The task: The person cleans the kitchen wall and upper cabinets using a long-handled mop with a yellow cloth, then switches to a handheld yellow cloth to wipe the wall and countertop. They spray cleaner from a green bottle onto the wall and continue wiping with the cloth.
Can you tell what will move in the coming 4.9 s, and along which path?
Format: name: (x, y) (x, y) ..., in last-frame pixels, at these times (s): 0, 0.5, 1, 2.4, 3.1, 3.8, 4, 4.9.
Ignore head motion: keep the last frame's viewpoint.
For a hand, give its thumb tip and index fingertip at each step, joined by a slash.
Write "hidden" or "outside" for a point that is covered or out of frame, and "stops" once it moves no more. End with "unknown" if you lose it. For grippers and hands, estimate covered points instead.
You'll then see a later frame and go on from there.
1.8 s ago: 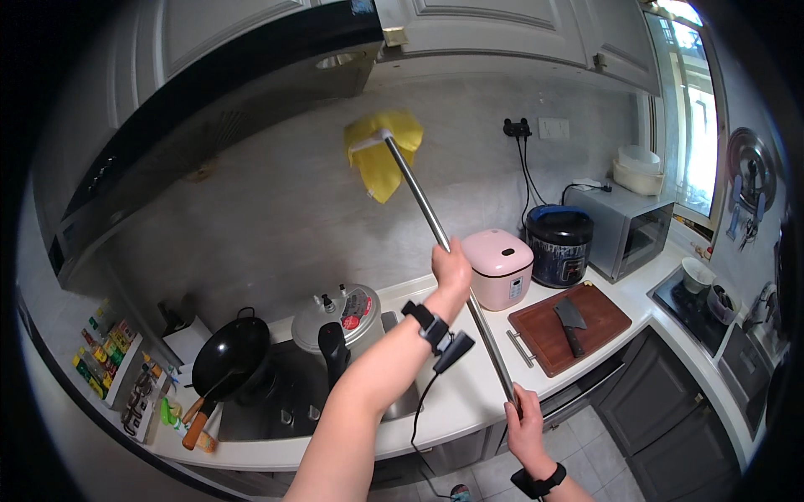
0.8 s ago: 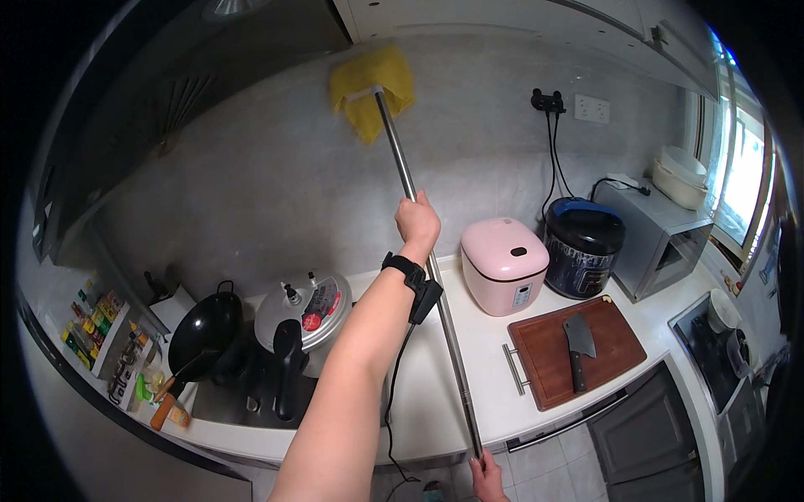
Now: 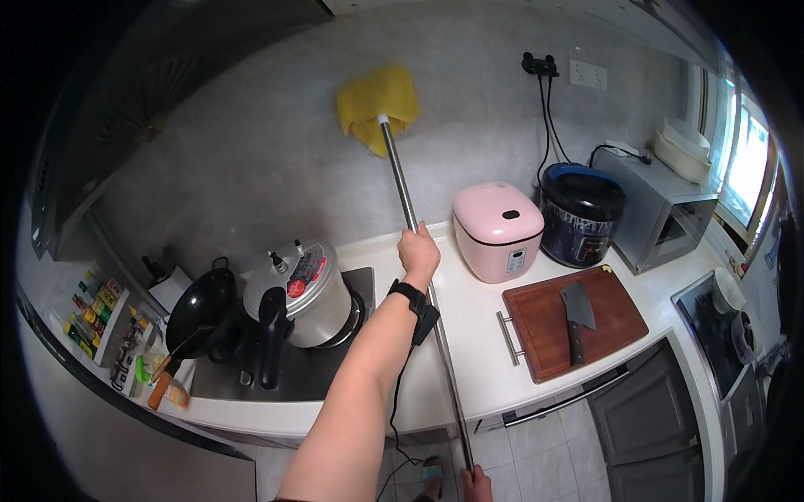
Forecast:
long-handled mop with yellow cloth: (410, 217) (435, 281) (444, 291) (331, 125) (351, 174) (382, 241) (395, 265) (418, 308)
left hand: (421, 222)/(418, 237) (446, 288)/(441, 300) (458, 303)/(456, 315) (355, 136)/(351, 153) (367, 181)/(360, 193) (397, 249)/(390, 259) (408, 273)/(401, 284) (432, 317)/(427, 326)
right hand: (463, 470)/(466, 473) outside outside (452, 437)/(457, 440) (454, 461)/(463, 465) (475, 492)/(484, 498) outside outside

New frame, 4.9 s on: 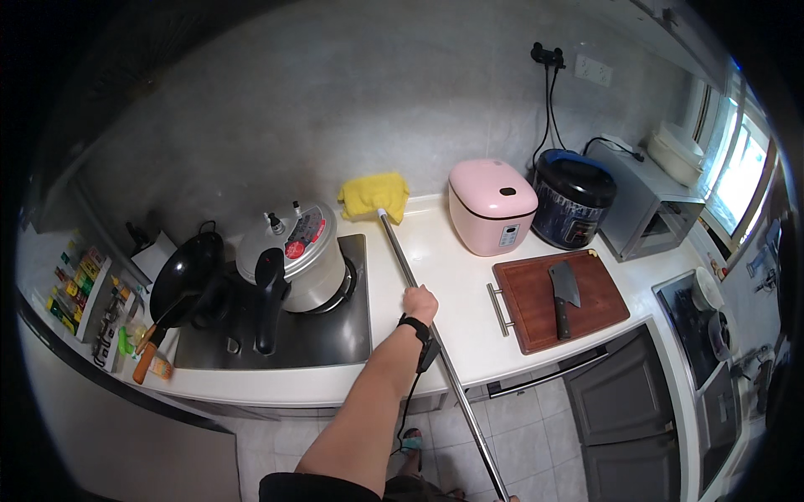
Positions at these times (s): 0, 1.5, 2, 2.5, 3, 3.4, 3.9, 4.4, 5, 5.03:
long-handled mop with yellow cloth: (410, 276) (439, 112) (444, 208) (439, 282) (430, 241) (336, 120) (293, 132) (306, 136) (360, 214) (363, 217)
left hand: (423, 286)/(417, 295) (453, 126)/(441, 133) (455, 220)/(446, 227) (450, 293)/(442, 299) (445, 251)/(435, 259) (362, 132)/(353, 144) (322, 140)/(315, 151) (337, 146)/(332, 154) (382, 225)/(378, 232) (384, 227)/(380, 234)
right hand: (489, 499)/outside (477, 419)/(485, 427) (487, 463)/(488, 472) (491, 490)/(491, 498) (503, 491)/(501, 495) (460, 451)/(462, 456) (391, 431)/(397, 438) (432, 455)/(438, 461) (475, 485)/(482, 489) (477, 486)/(483, 490)

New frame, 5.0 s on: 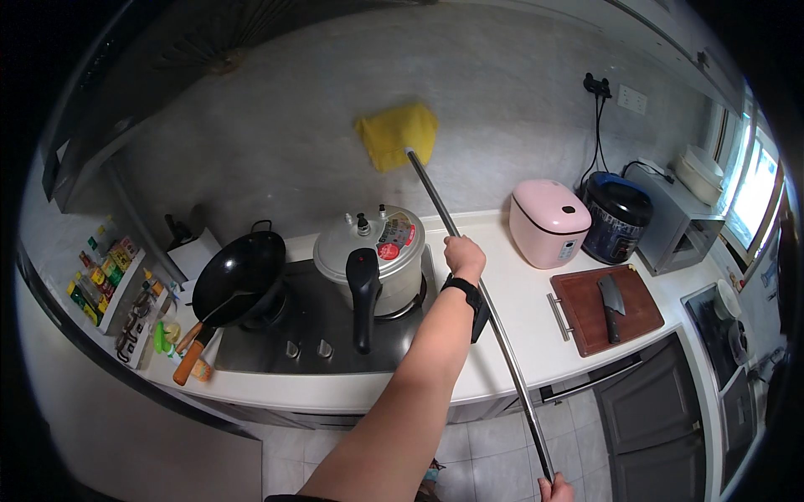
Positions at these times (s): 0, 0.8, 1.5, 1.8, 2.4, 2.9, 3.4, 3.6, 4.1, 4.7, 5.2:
long-handled mop with yellow cloth: (450, 225) (462, 282) (470, 222) (367, 156) (293, 127) (299, 148) (297, 174) (301, 195) (313, 247) (325, 269) (329, 295)
left hand: (463, 237)/(457, 243) (471, 306)/(470, 311) (481, 228)/(470, 238) (399, 168)/(390, 182) (325, 136)/(321, 148) (333, 157)/(328, 166) (322, 182)/(317, 195) (325, 202)/(320, 215) (331, 250)/(324, 263) (328, 276)/(332, 291) (336, 300)/(341, 316)
right hand: (545, 479)/(547, 485) outside outside (468, 497)/(471, 500) (359, 435)/(365, 442) (353, 448)/(363, 457) (351, 462)/(365, 470) (356, 470)/(369, 476) (374, 497)/(383, 499) outside outside

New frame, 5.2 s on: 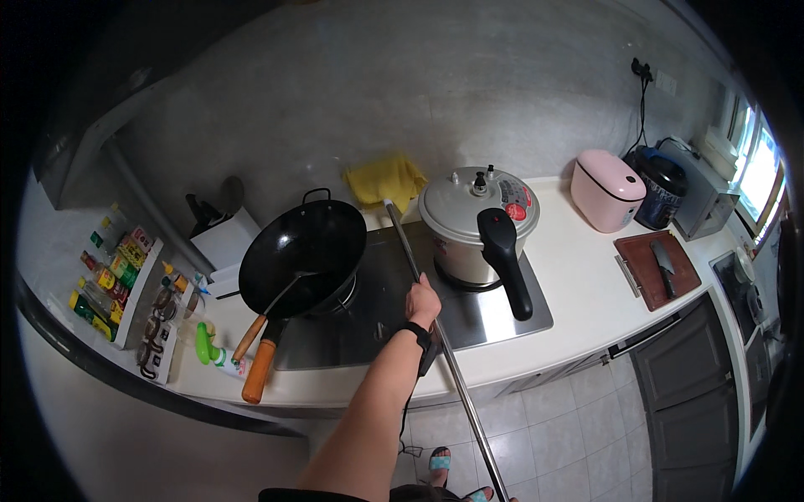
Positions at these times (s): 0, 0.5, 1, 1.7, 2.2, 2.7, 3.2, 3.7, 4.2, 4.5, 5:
long-handled mop with yellow cloth: (413, 267) (413, 271) (412, 197) (421, 159) (424, 224) (425, 278) (422, 288) (338, 144) (333, 145) (363, 178) (401, 255)
left hand: (422, 272)/(422, 290) (423, 274)/(419, 291) (426, 199)/(419, 215) (436, 173)/(422, 184) (437, 232)/(426, 245) (436, 287)/(429, 298) (437, 301)/(427, 311) (360, 150)/(356, 167) (353, 147)/(350, 164) (380, 182)/(377, 200) (415, 257)/(411, 272)
right hand: (501, 490)/(501, 492) (498, 497)/(501, 500) (487, 483)/(489, 485) (445, 439)/(453, 447) (454, 469)/(457, 467) (463, 498)/(468, 499) (475, 501)/outside (448, 446)/(455, 447) (455, 421)/(468, 428) (476, 436)/(490, 444) (492, 476)/(501, 478)

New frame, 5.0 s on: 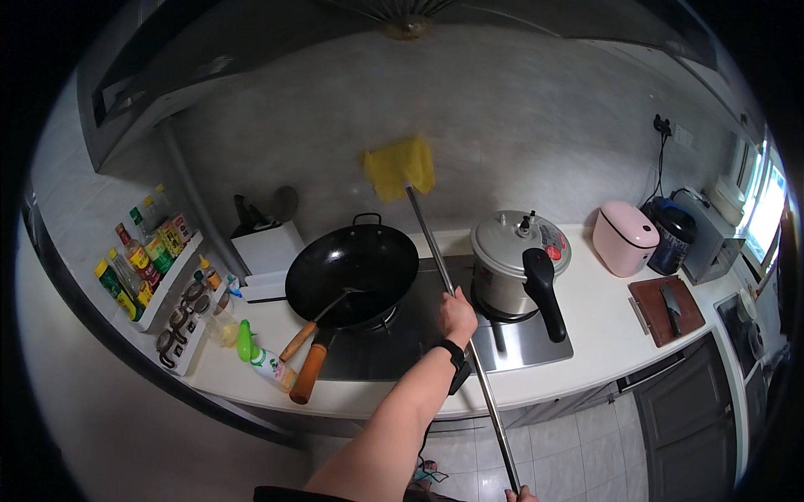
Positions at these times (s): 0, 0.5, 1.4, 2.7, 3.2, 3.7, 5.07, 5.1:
long-handled mop with yellow cloth: (447, 282) (455, 318) (378, 172) (381, 149) (273, 147) (244, 181) (484, 187) (500, 193)
left hand: (460, 286)/(452, 299) (467, 324)/(459, 335) (397, 177)/(396, 192) (409, 146)/(414, 158) (304, 144)/(315, 143) (231, 155)/(230, 161) (514, 192)/(506, 202) (534, 201)/(524, 209)
right hand: (509, 492)/(516, 495) outside (511, 441)/(521, 439) (651, 387)/(657, 366) (570, 345)/(568, 320) (416, 307)/(404, 268) (662, 443)/(669, 428) (668, 450)/(675, 435)

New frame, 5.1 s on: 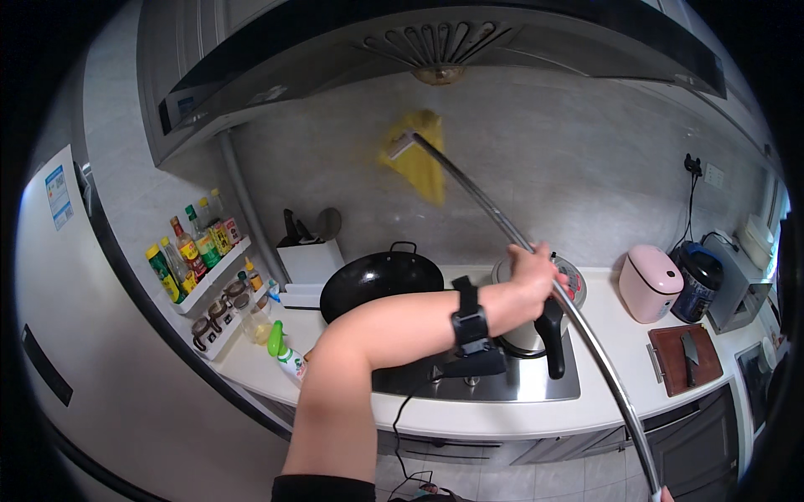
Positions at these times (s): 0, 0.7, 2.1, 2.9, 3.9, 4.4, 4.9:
long-handled mop with yellow cloth: (514, 233) (533, 226) (432, 202) (297, 232) (410, 218) (512, 223) (461, 220)
left hand: (544, 243)/(536, 250) (563, 241)/(556, 241) (462, 205)/(468, 214) (296, 212)/(296, 215) (441, 226)/(438, 230) (541, 242)/(533, 241) (489, 231)/(483, 232)
right hand: (654, 500)/(664, 485) outside/(675, 491) (654, 441)/(672, 417) (419, 347)/(406, 316) (595, 460)/(602, 447) (630, 493)/(640, 480) (620, 470)/(629, 455)

